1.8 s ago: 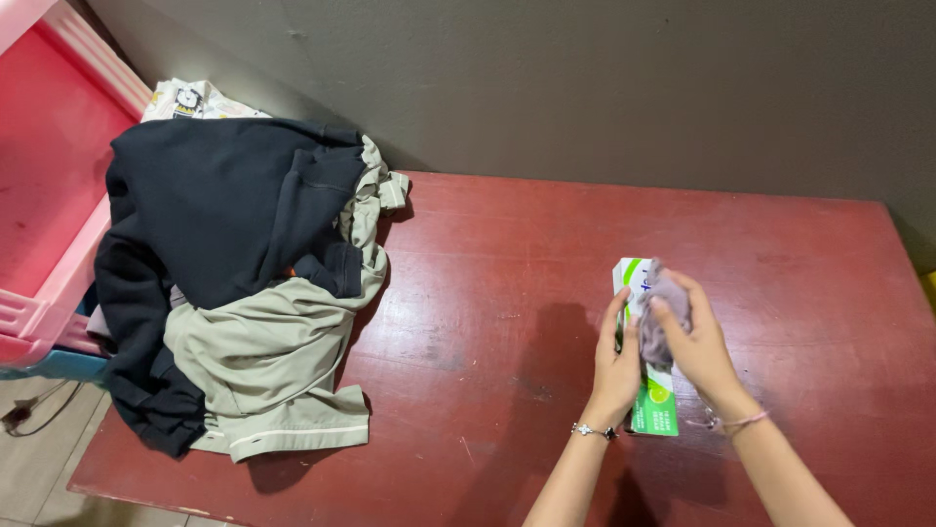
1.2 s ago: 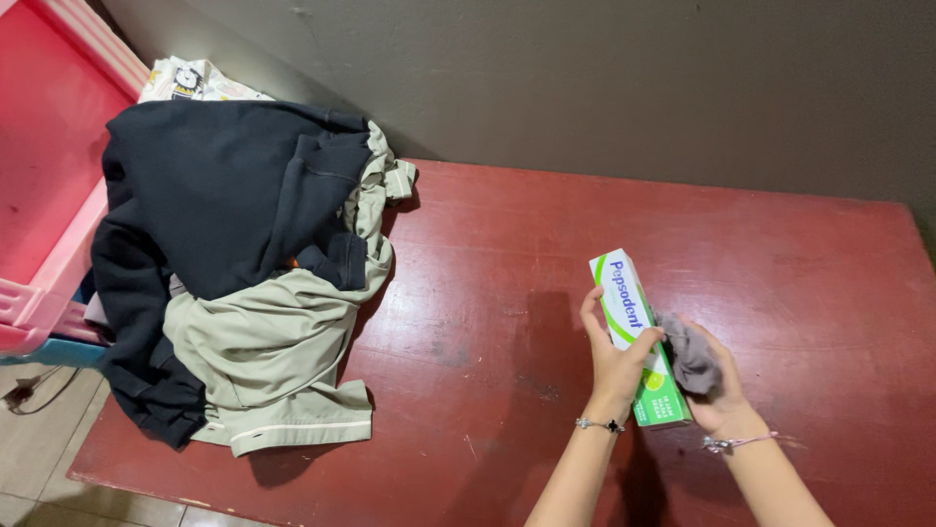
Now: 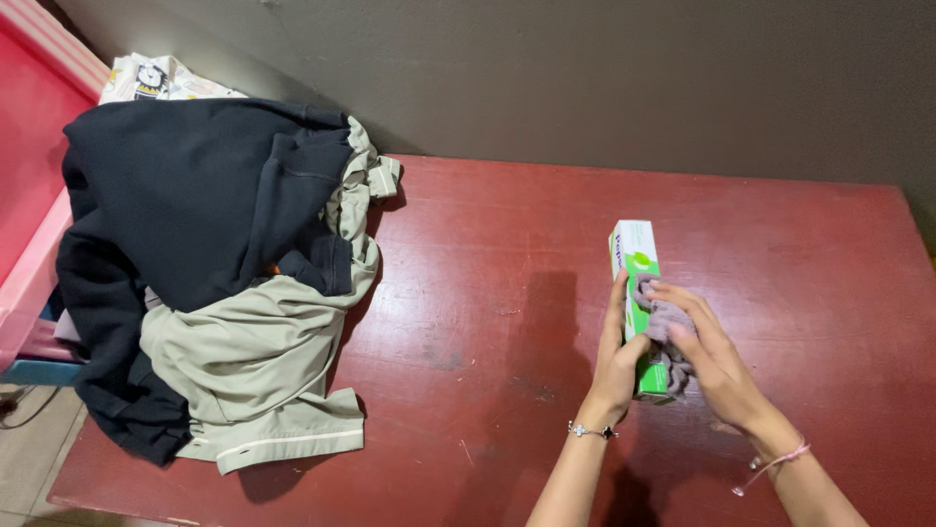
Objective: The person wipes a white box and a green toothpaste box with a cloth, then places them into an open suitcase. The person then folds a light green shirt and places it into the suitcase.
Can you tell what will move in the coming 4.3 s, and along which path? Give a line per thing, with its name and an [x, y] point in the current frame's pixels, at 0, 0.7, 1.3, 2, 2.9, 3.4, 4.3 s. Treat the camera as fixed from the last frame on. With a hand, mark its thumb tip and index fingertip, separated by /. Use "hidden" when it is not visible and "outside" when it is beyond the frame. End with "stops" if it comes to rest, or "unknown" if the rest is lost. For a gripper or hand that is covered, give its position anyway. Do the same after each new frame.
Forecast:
green and white Pepsodent toothpaste box: [638, 309] [658, 321] [643, 329] [629, 325] [658, 314] [663, 316] [628, 314]
small gray-purple cloth: [667, 329] [666, 304] [646, 305] [628, 301] [655, 290] [676, 276] [634, 326]
left hand: [647, 340]/[624, 268] [662, 355]/[639, 276] [635, 338]/[622, 288] [612, 316]/[603, 286] [627, 287]/[647, 270] [645, 297]/[643, 261] [596, 303]/[610, 275]
right hand: [676, 329]/[653, 293] [661, 314]/[666, 276] [639, 315]/[648, 278] [626, 310]/[629, 274] [654, 313]/[652, 264] [669, 294]/[674, 252] [622, 348]/[627, 309]

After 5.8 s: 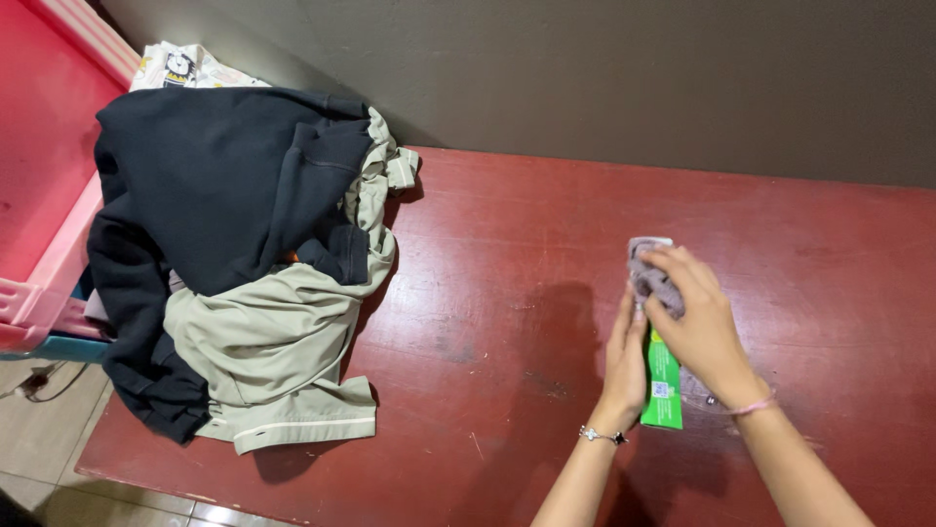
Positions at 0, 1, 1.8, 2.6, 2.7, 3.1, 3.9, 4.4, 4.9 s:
green and white Pepsodent toothpaste box: [655, 335] [644, 309] [617, 303] [669, 361] [667, 361] [664, 363] [686, 325] [674, 313] [680, 323]
small gray-purple cloth: [655, 280] [660, 344] [640, 357] [673, 319] [672, 320] [671, 324] [689, 255] [695, 305] [718, 324]
left hand: [639, 313]/[633, 283] [619, 293]/[621, 262] [594, 290]/[593, 261] [640, 328]/[648, 304] [636, 330]/[648, 308] [635, 332]/[646, 309] [651, 296]/[662, 271] [665, 284]/[653, 259] [652, 297]/[666, 290]
right hand: [645, 302]/[644, 261] [656, 365]/[651, 319] [641, 381]/[633, 336] [670, 336]/[673, 295] [669, 338]/[672, 298] [666, 342]/[670, 303] [683, 273]/[690, 231] [687, 330]/[692, 288] [708, 304]/[694, 301]

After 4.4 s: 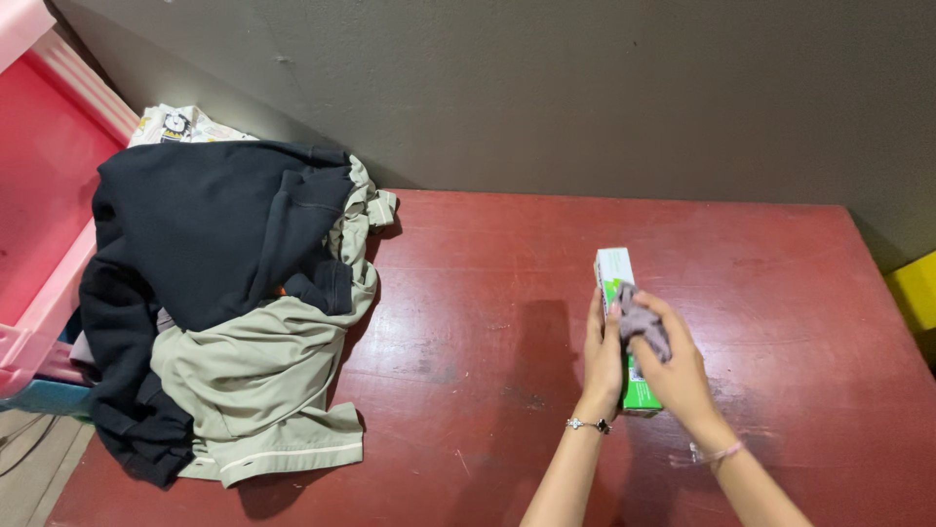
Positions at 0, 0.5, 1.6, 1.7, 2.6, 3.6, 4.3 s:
green and white Pepsodent toothpaste box: [624, 331] [633, 341] [623, 366] [610, 360] [599, 367] [625, 359] [634, 354]
small gray-purple cloth: [642, 322] [665, 340] [612, 308] [606, 331] [602, 339] [617, 305] [621, 293]
left hand: [614, 304]/[603, 284] [605, 318]/[619, 312] [600, 342]/[603, 320] [587, 341]/[590, 320] [580, 350]/[580, 326] [602, 337]/[596, 315] [602, 328]/[611, 305]
right hand: [637, 345]/[638, 307] [654, 322]/[643, 321] [612, 326]/[612, 303] [603, 346]/[604, 323] [597, 358]/[597, 336] [606, 316]/[612, 294] [625, 313]/[623, 266]

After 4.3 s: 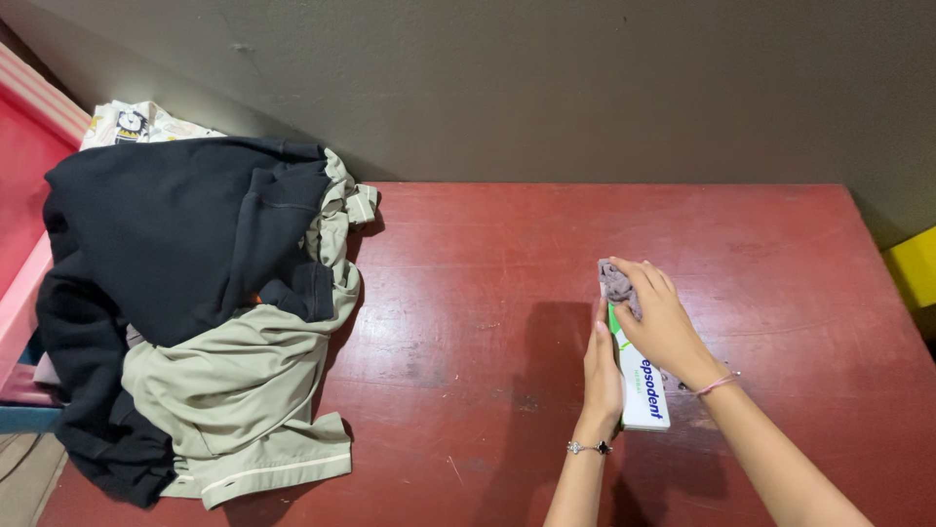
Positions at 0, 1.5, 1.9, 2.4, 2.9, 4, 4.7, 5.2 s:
green and white Pepsodent toothpaste box: [632, 348] [597, 328] [609, 329] [590, 321] [601, 322] [627, 347] [620, 340] [597, 309]
small gray-purple cloth: [617, 285] [610, 341] [621, 318] [600, 336] [606, 318] [603, 287] [601, 288] [598, 305]
left hand: [598, 322]/[607, 297] [572, 313]/[569, 286] [599, 320]/[577, 288] [562, 307]/[561, 276] [569, 309]/[571, 279] [585, 324]/[596, 303] [580, 318]/[592, 295] [558, 295]/[572, 267]
right hand: [621, 306]/[618, 257] [605, 360]/[601, 336] [605, 324]/[620, 265] [599, 355]/[601, 328] [601, 330]/[595, 314] [601, 297]/[606, 278] [602, 296]/[601, 271] [591, 313]/[588, 293]

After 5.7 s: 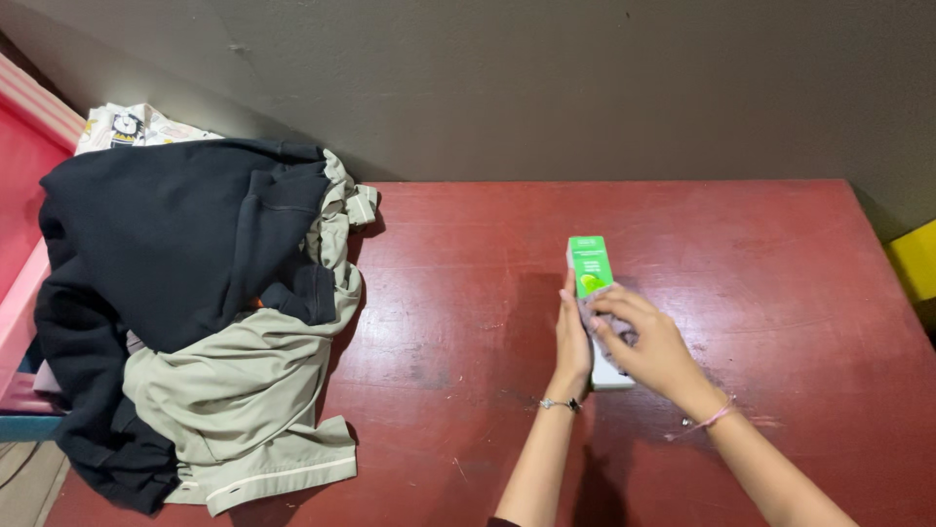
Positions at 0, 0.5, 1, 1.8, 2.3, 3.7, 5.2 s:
green and white Pepsodent toothpaste box: [598, 312] [619, 316] [641, 293] [635, 318] [622, 314] [603, 308] [618, 317]
small gray-purple cloth: [607, 316] [612, 271] [672, 255] [645, 278] [620, 255] [608, 286] [632, 270]
left hand: [562, 292]/[575, 266] [587, 292]/[598, 274] [639, 289]/[610, 254] [620, 303]/[614, 276] [606, 302]/[603, 273] [608, 325]/[576, 271] [624, 325]/[580, 281]
right hand: [598, 322]/[594, 307] [602, 278]/[611, 250] [660, 266]/[651, 252] [640, 286]/[634, 267] [620, 270]/[612, 247] [603, 298]/[595, 276] [617, 282]/[625, 255]

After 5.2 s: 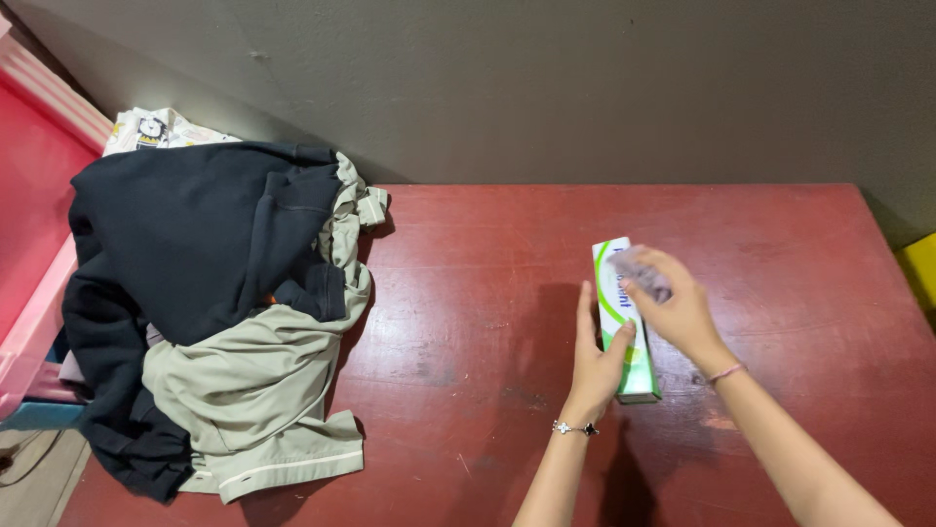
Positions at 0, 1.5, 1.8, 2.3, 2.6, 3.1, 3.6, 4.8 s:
green and white Pepsodent toothpaste box: [624, 318] [635, 405] [608, 413] [652, 457] [701, 507] outside outside outside
small gray-purple cloth: [641, 274] [665, 330] [651, 346] stops
left hand: [631, 325]/[588, 282] [641, 417]/[595, 365] [613, 423]/[571, 374] [664, 479]/[624, 413] outside/[681, 456] outside outside outside
right hand: [625, 284]/[633, 258] [669, 311]/[672, 300] [654, 348]/[652, 324] [665, 433]/[668, 390] [723, 485]/[732, 439] outside outside outside

